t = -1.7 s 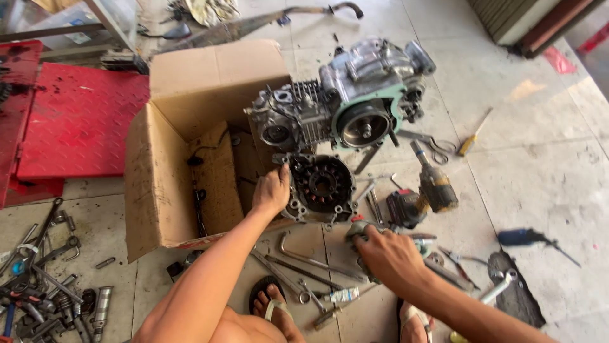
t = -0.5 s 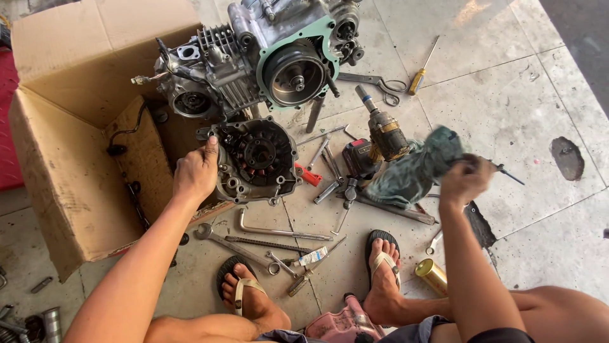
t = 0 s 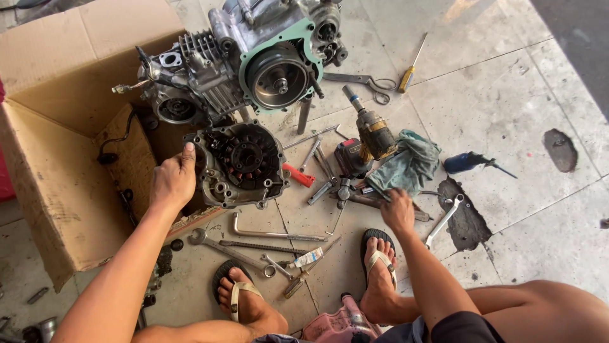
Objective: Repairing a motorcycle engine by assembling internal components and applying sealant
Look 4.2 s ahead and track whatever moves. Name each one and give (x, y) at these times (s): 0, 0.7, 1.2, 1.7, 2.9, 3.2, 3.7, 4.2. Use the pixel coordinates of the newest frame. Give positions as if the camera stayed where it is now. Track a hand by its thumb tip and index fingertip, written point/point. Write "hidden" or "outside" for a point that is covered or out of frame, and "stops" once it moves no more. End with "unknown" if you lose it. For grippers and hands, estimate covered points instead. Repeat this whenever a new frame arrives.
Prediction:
green cloth rag: (405, 166) (485, 149) (433, 190) (310, 228) (352, 236) (335, 217) (320, 233) (314, 248)
small crumpled sealant tube: hidden hidden hidden hidden (374, 180) (341, 200) (378, 218) (405, 175)
engine side cover with stator coil: (241, 163) (232, 172) (243, 180) stops
left hand: (189, 145)/(196, 174) (168, 131)/(182, 158) (352, 254)/(347, 163) (291, 258)/(294, 210) (311, 200)/(307, 202) (296, 194)/(297, 194) (301, 204)/(308, 203) (282, 269)/(271, 266)
right hand: (382, 203)/(384, 192) (541, 136)/(554, 125) (455, 153)/(430, 136) (385, 185)/(382, 171) (374, 188)/(368, 170) (381, 188)/(374, 183) (364, 248)/(363, 202) (411, 192)/(401, 175)

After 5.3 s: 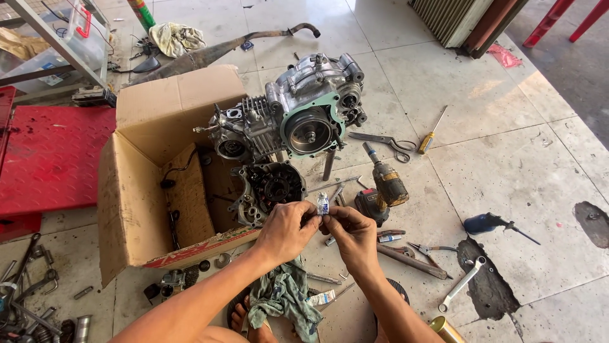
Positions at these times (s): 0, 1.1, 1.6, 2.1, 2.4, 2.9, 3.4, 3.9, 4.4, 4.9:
small crumpled sealant tube: (323, 205) (330, 213) (328, 217) (332, 226) (333, 232) (331, 229) (330, 231) (332, 234) (325, 215) (303, 219)
left hand: (319, 217)/(317, 221) (328, 222)/(316, 232) (328, 223)/(313, 235) (328, 220)/(317, 231) (329, 225)/(319, 235) (327, 223)/(324, 223) (327, 225)/(325, 220) (325, 227)/(327, 222) (308, 199)/(300, 203) (247, 192)/(227, 173)
right hand: (324, 218)/(324, 213) (332, 225)/(329, 220) (331, 227)/(330, 217) (331, 223)/(329, 212) (333, 227)/(331, 220) (331, 225)/(331, 214) (334, 226)/(333, 219) (335, 227)/(333, 222) (327, 212)/(325, 203) (303, 222)/(300, 213)

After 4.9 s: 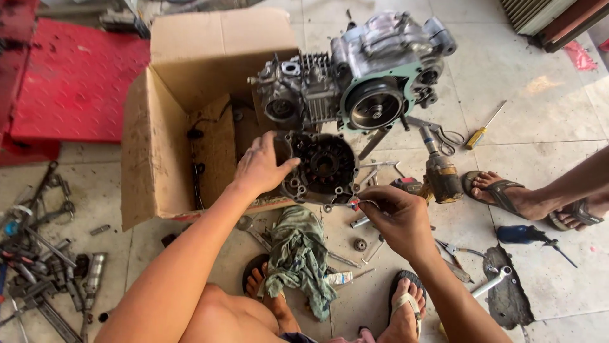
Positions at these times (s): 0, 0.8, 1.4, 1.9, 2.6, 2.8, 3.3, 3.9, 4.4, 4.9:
small crumpled sealant tube: (363, 203) (334, 198) (333, 201) (333, 204) (331, 206) (333, 207) (334, 200) (335, 203) (336, 199) (342, 199)
left hand: (293, 160)/(273, 136) (300, 175)/(282, 143) (302, 174)/(284, 144) (304, 174)/(283, 149) stops
right hand: (361, 206)/(360, 196) (333, 201)/(326, 188) (336, 206)/(325, 191) (337, 210)/(326, 196) (335, 211)/(323, 198) (338, 212)/(325, 197) (339, 205)/(327, 191) (339, 208)/(329, 197) (341, 205)/(331, 192) (348, 203)/(337, 190)

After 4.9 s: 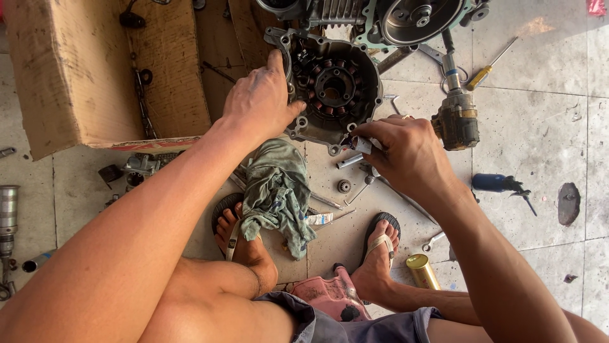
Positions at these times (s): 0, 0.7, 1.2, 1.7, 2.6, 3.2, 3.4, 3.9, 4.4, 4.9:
small crumpled sealant tube: (362, 145) (364, 183) (356, 183) (355, 180) (354, 185) (349, 192) (353, 187) (346, 191) (346, 188) (321, 202)
left hand: (297, 101)/(271, 64) (295, 95)/(297, 54) (288, 94)/(287, 58) stops
right hand: (368, 151)/(356, 132) (366, 187)/(351, 145) (357, 187)/(346, 151) (358, 186)/(347, 145) (350, 191)/(352, 146) (347, 197)/(341, 166) (349, 193)/(348, 148) (346, 196)/(337, 154) (345, 195)/(348, 144) (322, 203)/(323, 175)

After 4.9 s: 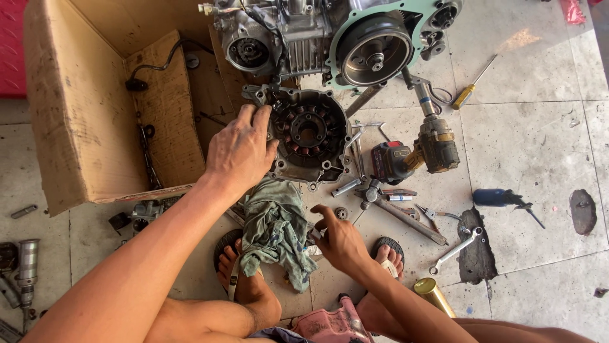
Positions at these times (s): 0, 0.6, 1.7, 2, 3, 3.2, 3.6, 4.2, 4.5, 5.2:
green cloth rag: (276, 232) (271, 230) (279, 231) (295, 244) (326, 193) (329, 184) (336, 197) (354, 215) (340, 198) (350, 228)
left hand: (271, 143)/(266, 110) (270, 143)/(264, 110) (275, 136)/(238, 92) (276, 135)/(232, 100) (278, 140)/(261, 141) (280, 142)/(264, 145) (284, 143)/(266, 144) (279, 138)/(261, 144) stops
right hand: (317, 235)/(316, 207) (285, 251)/(286, 224) (288, 253)/(288, 246) (315, 260)/(308, 255) (323, 169)/(332, 172) (323, 162)/(338, 174) (332, 182)/(345, 189) (374, 216)/(363, 206) (345, 193)/(350, 181) (328, 228)/(328, 214)

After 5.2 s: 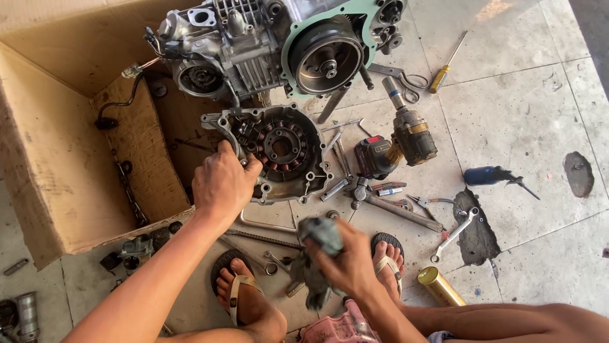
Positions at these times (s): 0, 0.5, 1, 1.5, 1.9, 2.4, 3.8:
green cloth rag: (317, 252) (322, 205) (322, 241) (317, 195) (313, 206) (320, 239) (305, 231)
right hand: (309, 245)/(307, 230) (305, 217)/(308, 205) (334, 222)/(320, 231) (310, 209)/(312, 192) (310, 217)/(307, 202) (322, 223)/(329, 206) (276, 263)/(273, 251)

